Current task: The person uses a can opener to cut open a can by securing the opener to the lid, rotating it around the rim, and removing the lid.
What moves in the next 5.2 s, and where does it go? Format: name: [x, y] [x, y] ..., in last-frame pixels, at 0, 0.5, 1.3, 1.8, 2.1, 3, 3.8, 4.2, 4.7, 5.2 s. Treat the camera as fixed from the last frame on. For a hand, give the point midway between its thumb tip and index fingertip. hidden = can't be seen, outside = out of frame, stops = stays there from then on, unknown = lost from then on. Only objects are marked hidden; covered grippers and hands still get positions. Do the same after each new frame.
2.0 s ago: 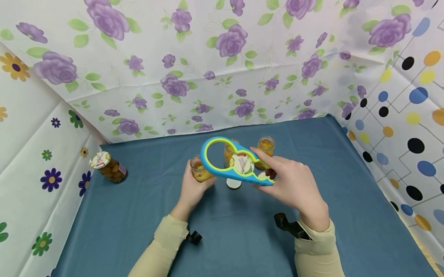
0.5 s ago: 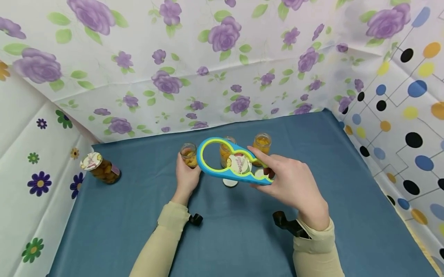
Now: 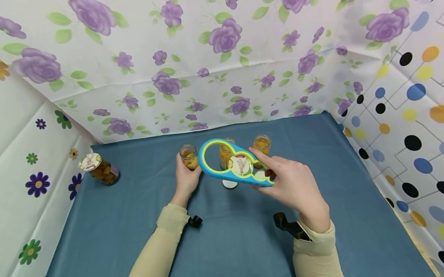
blue and green jar opener: [236, 164] [236, 164] [230, 169] [228, 171] [225, 174] [221, 186] [220, 190] stops
white printed jar lid: [240, 165] [239, 166] [235, 171] [233, 172] [230, 175] [225, 186] [225, 190] stops
left hand: [194, 154] [192, 154] [162, 159] [174, 156] [207, 164] [219, 175] [219, 179] stops
right hand: [248, 169] [248, 169] [244, 173] [241, 175] [239, 176] [234, 184] [234, 187] stops

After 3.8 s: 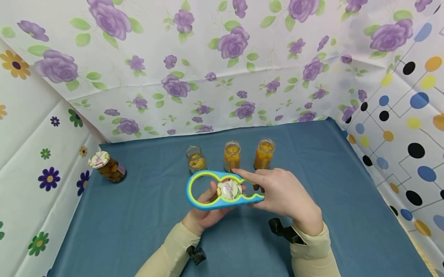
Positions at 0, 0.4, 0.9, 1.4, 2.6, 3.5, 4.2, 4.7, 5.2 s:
white printed jar lid: [229, 190] [230, 191] [229, 192] [230, 192] [228, 191] [227, 188] [225, 187] [210, 179] [193, 162]
left hand: [223, 180] [225, 180] [224, 180] [225, 180] [224, 180] [222, 178] [220, 176] [210, 168] [193, 161]

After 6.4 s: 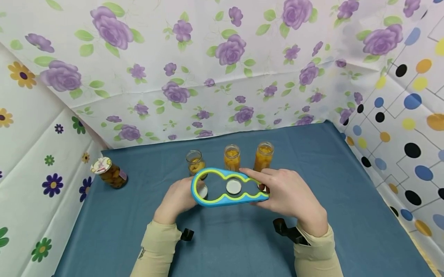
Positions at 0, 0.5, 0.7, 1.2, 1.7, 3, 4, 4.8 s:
left hand: [201, 191] [204, 188] [204, 186] [204, 184] [203, 185] [194, 182] [99, 168] [114, 165]

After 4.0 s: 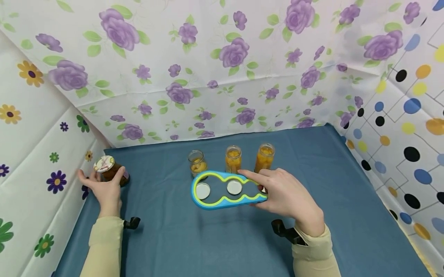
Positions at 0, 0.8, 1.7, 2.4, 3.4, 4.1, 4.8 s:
blue and green jar opener: [229, 191] [229, 189] [229, 189] [230, 187] [227, 192] [221, 196] [219, 195]
glass jar of brown fruit: [112, 172] [111, 171] [112, 171] [158, 171] [219, 198] hidden hidden
white printed jar lid: [104, 164] [104, 164] [105, 166] [151, 165] [219, 193] stops
left hand: [102, 167] [116, 164] [116, 167] [168, 167] [227, 194] stops
right hand: [243, 189] [243, 187] [243, 187] [245, 185] [242, 188] [233, 193] [233, 192]

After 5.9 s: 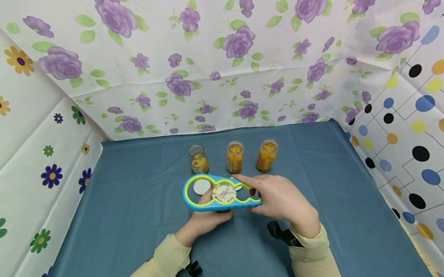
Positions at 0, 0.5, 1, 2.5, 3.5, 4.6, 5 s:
blue and green jar opener: [222, 193] [222, 194] [223, 204] [221, 208] [221, 205] stops
glass jar of brown fruit: hidden hidden hidden hidden hidden [192, 186] [176, 175]
white printed jar lid: [224, 193] [224, 194] [226, 203] stops
left hand: [231, 196] [231, 197] [232, 206] [231, 209] [230, 209] [204, 188] [191, 177]

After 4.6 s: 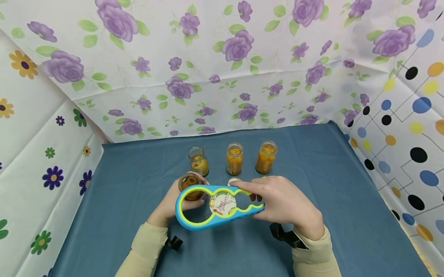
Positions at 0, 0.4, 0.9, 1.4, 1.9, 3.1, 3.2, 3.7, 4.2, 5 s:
glass jar of brown fruit: [191, 187] [176, 177] [166, 166] [166, 161] [166, 161] stops
left hand: [203, 190] [190, 178] [176, 167] [174, 159] [173, 159] [163, 165] [162, 165] [148, 162] [167, 164] [212, 187]

